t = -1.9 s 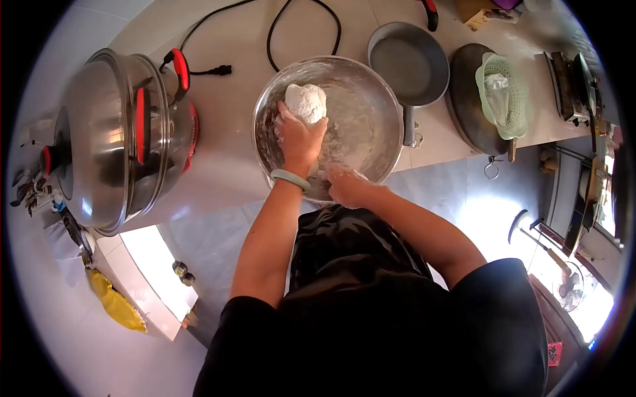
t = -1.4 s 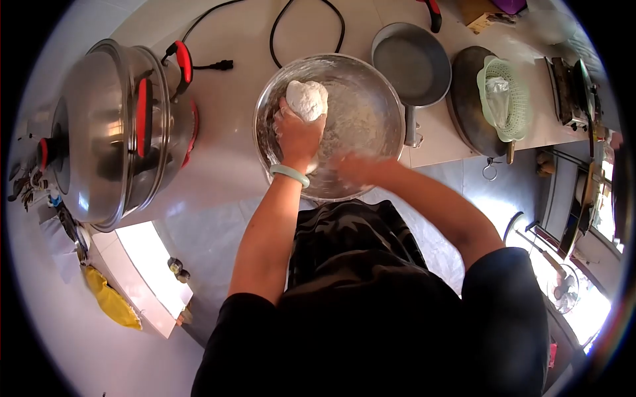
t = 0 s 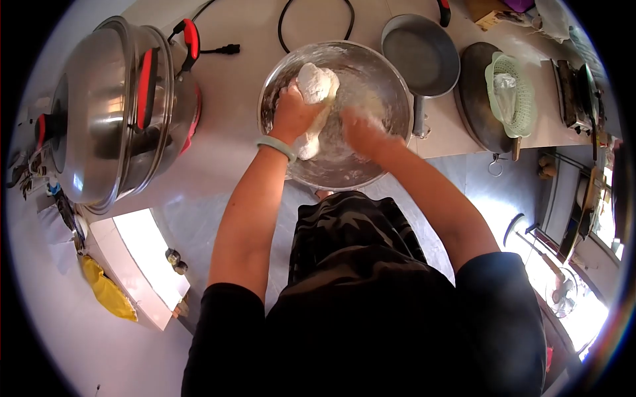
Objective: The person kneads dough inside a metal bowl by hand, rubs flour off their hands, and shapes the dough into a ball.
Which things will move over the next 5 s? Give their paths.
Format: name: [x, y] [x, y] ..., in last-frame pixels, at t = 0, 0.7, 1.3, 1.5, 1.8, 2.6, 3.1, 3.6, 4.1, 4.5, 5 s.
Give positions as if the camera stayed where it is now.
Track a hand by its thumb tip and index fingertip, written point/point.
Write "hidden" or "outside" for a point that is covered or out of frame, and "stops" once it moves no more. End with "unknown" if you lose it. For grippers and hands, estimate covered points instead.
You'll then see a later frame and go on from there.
left hand: [324, 103]/[303, 78] [288, 126]/[279, 104] stops
right hand: [348, 140]/[337, 121] [330, 143]/[328, 136] [342, 145]/[340, 138] [357, 115]/[356, 105] [356, 117]/[356, 107] [369, 129]/[367, 115] [370, 131]/[372, 120] [375, 133]/[372, 122] [352, 148]/[351, 139] [339, 134]/[342, 126] [339, 138]/[339, 127]

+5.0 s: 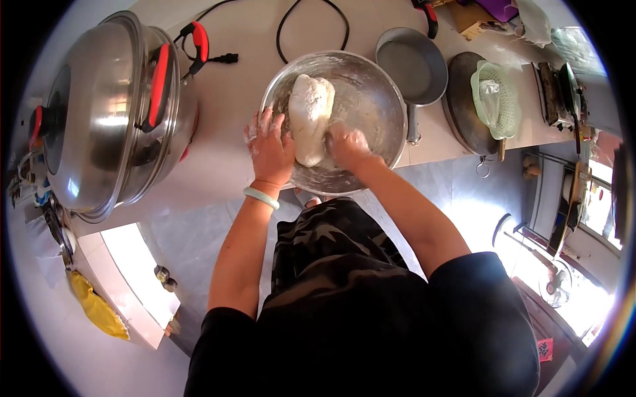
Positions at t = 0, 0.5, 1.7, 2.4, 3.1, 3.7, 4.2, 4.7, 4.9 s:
lump of white dough: [310, 117] [310, 117] [341, 114] [333, 110] stops
left hand: [287, 137]/[281, 117] [284, 137]/[272, 111] [344, 149]/[327, 130] [277, 126]/[268, 101] [277, 125]/[257, 101] [278, 126]/[256, 104] [281, 127]/[255, 103] stops
right hand: [334, 147]/[333, 136] [365, 113]/[362, 112] [346, 112]/[352, 103] [308, 161]/[295, 146] [296, 156]/[288, 148] [286, 137]/[282, 131] [279, 127]/[270, 117] [275, 121]/[269, 112] [295, 160]/[289, 156]

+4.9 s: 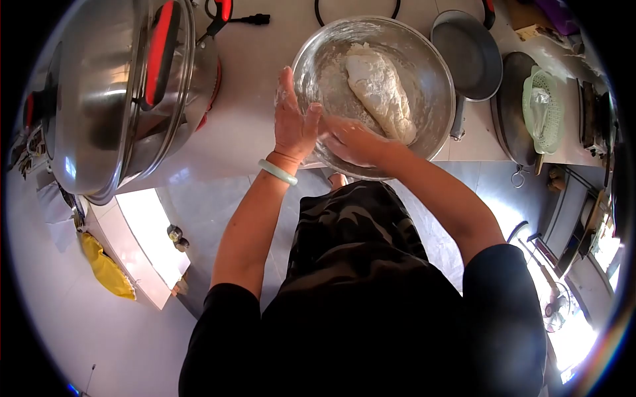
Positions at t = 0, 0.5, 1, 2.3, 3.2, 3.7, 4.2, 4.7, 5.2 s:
lump of white dough: [380, 93] [380, 93] [380, 93] [380, 93] [380, 93] [380, 93] [378, 94] [340, 88] [350, 113]
left hand: [319, 105]/[286, 71] [320, 102]/[287, 71] [320, 103]/[289, 72] [321, 100]/[293, 71] [321, 99]/[297, 72] [320, 100]/[296, 72] [321, 100]/[296, 73] [310, 97]/[289, 71] [296, 97]/[287, 71]
right hand: [326, 139]/[321, 133] [330, 154]/[329, 147] [343, 138]/[340, 127] [341, 127]/[334, 106] [334, 122]/[330, 108] [350, 150]/[346, 135] [364, 96]/[384, 52] [320, 97]/[356, 59] [355, 130]/[348, 94]

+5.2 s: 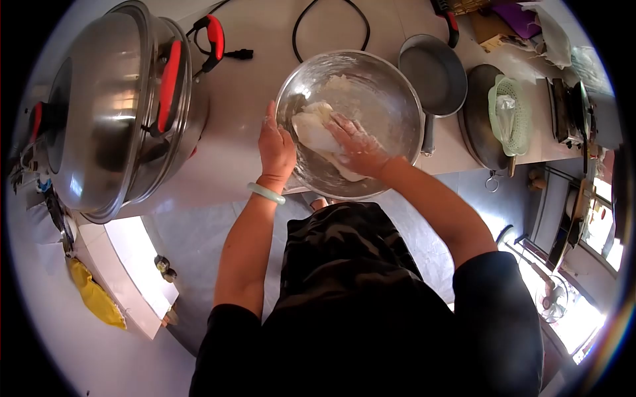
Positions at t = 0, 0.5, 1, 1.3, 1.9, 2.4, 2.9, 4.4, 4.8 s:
lump of white dough: [328, 139] [343, 123] [346, 129] [345, 129] [346, 130] [344, 121] [352, 143] [340, 129] [345, 139]
left hand: [280, 127]/[270, 103] [311, 138]/[286, 114] [317, 109]/[315, 111] [323, 91]/[322, 92] [318, 98]/[317, 96] [309, 88]/[307, 89] [354, 161]/[348, 133] [330, 116]/[320, 94] [344, 140]/[330, 117]
right hand: [333, 154]/[326, 122] [357, 141]/[359, 112] [329, 81]/[329, 77] [318, 93]/[320, 85] [317, 92]/[321, 87] [341, 70]/[332, 72] [352, 121]/[347, 110] [332, 88]/[337, 88] [339, 113]/[341, 103]

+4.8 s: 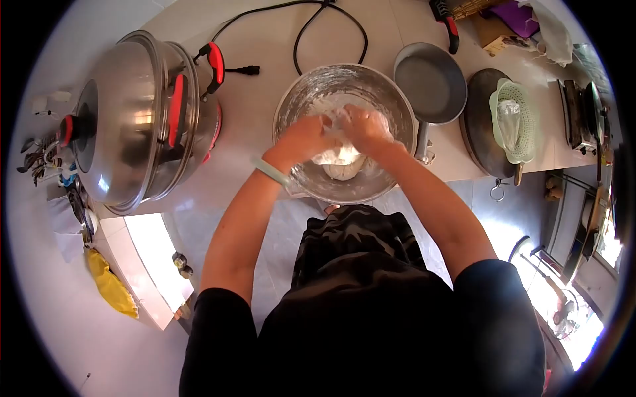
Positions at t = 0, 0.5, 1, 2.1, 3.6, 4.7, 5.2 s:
lump of white dough: [339, 149] [335, 155] [335, 154] [329, 119] [323, 144] [326, 135] [325, 136]
left hand: [339, 150]/[328, 128] [323, 133]/[319, 125] [333, 147]/[324, 135] [299, 120]/[289, 109] [325, 141]/[295, 138] [333, 133]/[298, 117] [335, 131]/[298, 117]
right hand: [335, 124]/[338, 115] [326, 122]/[327, 119] [328, 135]/[330, 126] [341, 137]/[338, 100] [356, 145]/[348, 135] [368, 170]/[360, 147] [369, 166]/[361, 161]

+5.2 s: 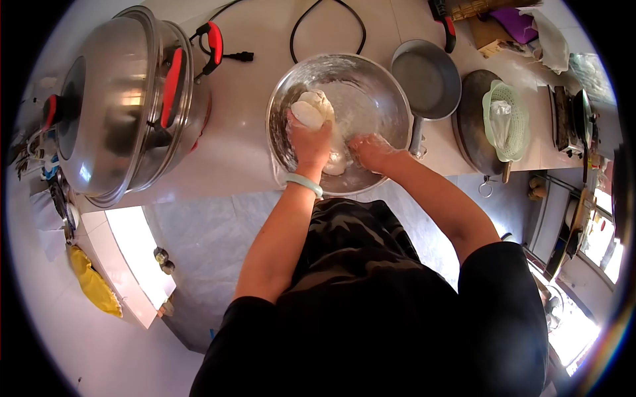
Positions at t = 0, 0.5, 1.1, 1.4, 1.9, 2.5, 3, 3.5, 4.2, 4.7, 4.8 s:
lump of white dough: [319, 126] [319, 132] [319, 128] [321, 127] [321, 126] [323, 127] [322, 126] [320, 128] [323, 132] [339, 123] [340, 126]
left hand: [330, 121]/[291, 106] [306, 126]/[295, 115] [315, 130]/[287, 114] [317, 127]/[289, 111] [317, 125]/[291, 108] [317, 124]/[292, 108] [317, 125]/[296, 108] [314, 129]/[291, 110] [308, 113]/[305, 110] [327, 105]/[320, 99] [333, 107]/[329, 98]
right hand: [362, 159]/[354, 153] [315, 120]/[319, 115] [323, 119]/[319, 114] [359, 118]/[350, 113] [371, 143]/[368, 133] [361, 164]/[359, 153] [361, 158]/[359, 155] [319, 119]/[324, 119] [320, 86]/[321, 89] [352, 74]/[353, 80] [344, 78]/[344, 84]

